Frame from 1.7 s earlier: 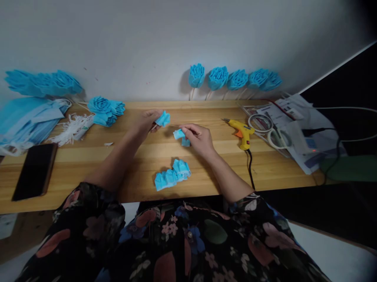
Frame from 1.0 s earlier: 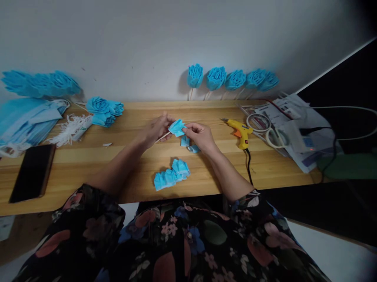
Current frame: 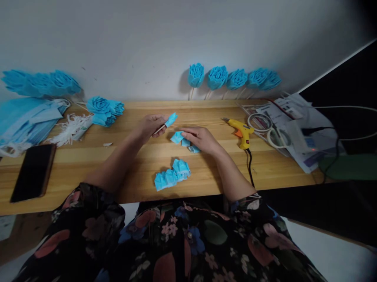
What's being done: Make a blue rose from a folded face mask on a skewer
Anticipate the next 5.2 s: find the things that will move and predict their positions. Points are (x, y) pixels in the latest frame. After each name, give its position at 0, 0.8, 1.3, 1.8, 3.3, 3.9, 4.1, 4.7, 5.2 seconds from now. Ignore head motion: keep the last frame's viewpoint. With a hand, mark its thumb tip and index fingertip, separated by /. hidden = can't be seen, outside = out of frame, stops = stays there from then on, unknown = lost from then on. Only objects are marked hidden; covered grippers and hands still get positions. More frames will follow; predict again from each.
wooden skewer with rolled blue tip: (166, 125) (177, 126) (178, 126) (171, 127) (162, 142) (176, 128) (176, 127) (174, 126) (176, 130)
folded blue mask petal: (172, 119) (182, 122) (184, 125) (177, 127) (181, 127) stops
folded blue mask petal: (177, 138) (174, 150) stops
left hand: (173, 116)/(163, 126) (181, 128)/(174, 124) (182, 129)/(178, 123) (174, 121)/(170, 124) (153, 142)/(151, 143) (170, 133)/(166, 134) (171, 133)/(166, 134) (168, 129)/(163, 135) (171, 134)/(169, 136)
right hand: (180, 134)/(177, 133) (186, 121)/(185, 126) (183, 127)/(182, 126) (179, 130)/(179, 130) (192, 121)/(189, 122) (179, 128)/(180, 133) (179, 127)/(180, 134) (183, 126)/(180, 128) (179, 131)/(181, 130)

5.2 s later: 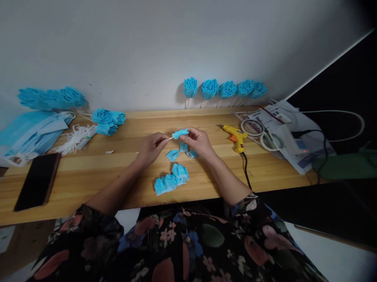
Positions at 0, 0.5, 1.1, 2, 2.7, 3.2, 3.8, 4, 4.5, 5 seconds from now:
wooden skewer with rolled blue tip: (174, 136) (170, 139) (174, 141) (170, 141) (154, 141) (156, 155) stops
left hand: (170, 140)/(167, 142) (167, 140)/(169, 141) (172, 143)/(173, 138) (172, 142)/(170, 137) (152, 138)/(151, 144) unknown
right hand: (177, 137)/(178, 137) (176, 143)/(173, 128) (177, 139)/(176, 136) (175, 138)/(179, 137) (196, 119)/(193, 122) (188, 132)/(184, 128) (186, 131)/(186, 133) (183, 131)/(186, 133) (195, 132)/(189, 131) (247, 152)/(241, 144)

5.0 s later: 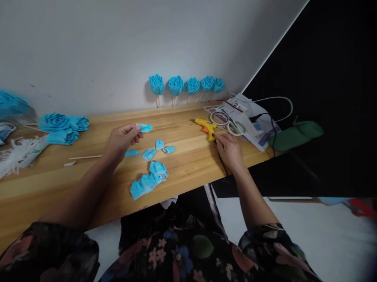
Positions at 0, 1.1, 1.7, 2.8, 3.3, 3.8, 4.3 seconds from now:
folded blue mask petal: (145, 128) (142, 128) (147, 132) (147, 129) (151, 132) (147, 127) (139, 120)
left hand: (142, 128)/(141, 135) (146, 128)/(144, 136) (149, 132)/(144, 137) (147, 130)/(142, 136) (149, 133)/(147, 137) (146, 132)/(141, 135) (137, 125)/(133, 130)
right hand: (219, 140)/(213, 134) (145, 125)/(153, 131) (151, 127)/(158, 134) (153, 124)/(154, 129) (152, 126)/(154, 120) (166, 116)/(164, 112) (209, 133)/(211, 135)

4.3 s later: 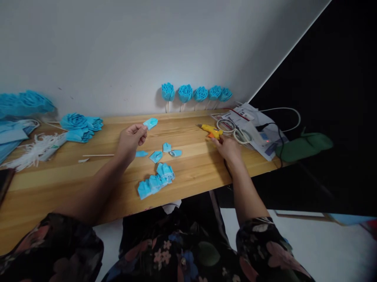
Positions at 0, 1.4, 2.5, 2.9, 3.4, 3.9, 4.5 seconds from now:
folded blue mask petal: (151, 123) (161, 129) (167, 137) (163, 132) (167, 137) (167, 136) (148, 124)
yellow hot glue gun: (213, 132) (181, 119) (177, 122) (182, 118) (177, 122) stops
left hand: (147, 128)/(144, 132) (154, 133)/(151, 136) (163, 140)/(158, 145) (159, 135)/(154, 141) (163, 140)/(158, 144) (160, 135)/(157, 139) (145, 127)/(142, 131)
right hand: (214, 139)/(216, 142) (177, 124)/(177, 126) (167, 135)/(169, 130) (175, 126)/(176, 125) (168, 135)/(171, 130) (168, 135)/(171, 130) (177, 123)/(175, 128)

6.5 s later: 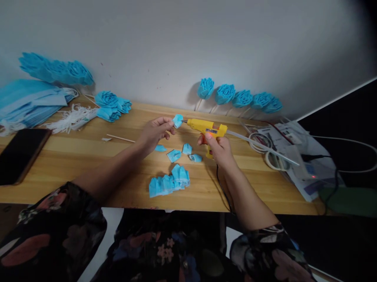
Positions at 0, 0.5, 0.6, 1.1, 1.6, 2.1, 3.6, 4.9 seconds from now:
folded blue mask petal: (178, 121) (177, 126) (173, 128) (173, 130) (175, 130) stops
yellow hot glue gun: (208, 128) (210, 127) (210, 127) (202, 131) (202, 130) (201, 131) (194, 133) (192, 134)
left hand: (178, 122)/(172, 125) (172, 126)/(169, 129) (170, 127)/(167, 130) (163, 126)/(165, 125) (166, 127)/(169, 126) (167, 131)/(169, 131) (166, 132)/(171, 136) (166, 132)/(172, 135)
right hand: (205, 132)/(199, 144) (207, 130)/(201, 141) (206, 130)/(200, 140) (197, 132)/(195, 143) (198, 130)/(197, 143) (197, 132)/(197, 144) (189, 135)/(191, 147) (186, 137)/(189, 149)

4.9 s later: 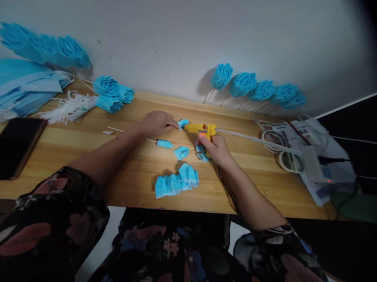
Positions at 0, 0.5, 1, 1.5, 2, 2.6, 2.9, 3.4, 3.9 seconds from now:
yellow hot glue gun: (202, 130) (203, 129) (206, 129) (211, 128) (202, 130) (204, 130) (224, 124) (232, 130) (232, 130)
right hand: (195, 133)/(197, 145) (198, 134)/(200, 146) (200, 132)/(202, 144) (204, 130)/(205, 143) (196, 136)/(200, 147) (198, 135)/(202, 146) (217, 127)/(216, 138) (233, 127)/(239, 142) (198, 138)/(195, 140)

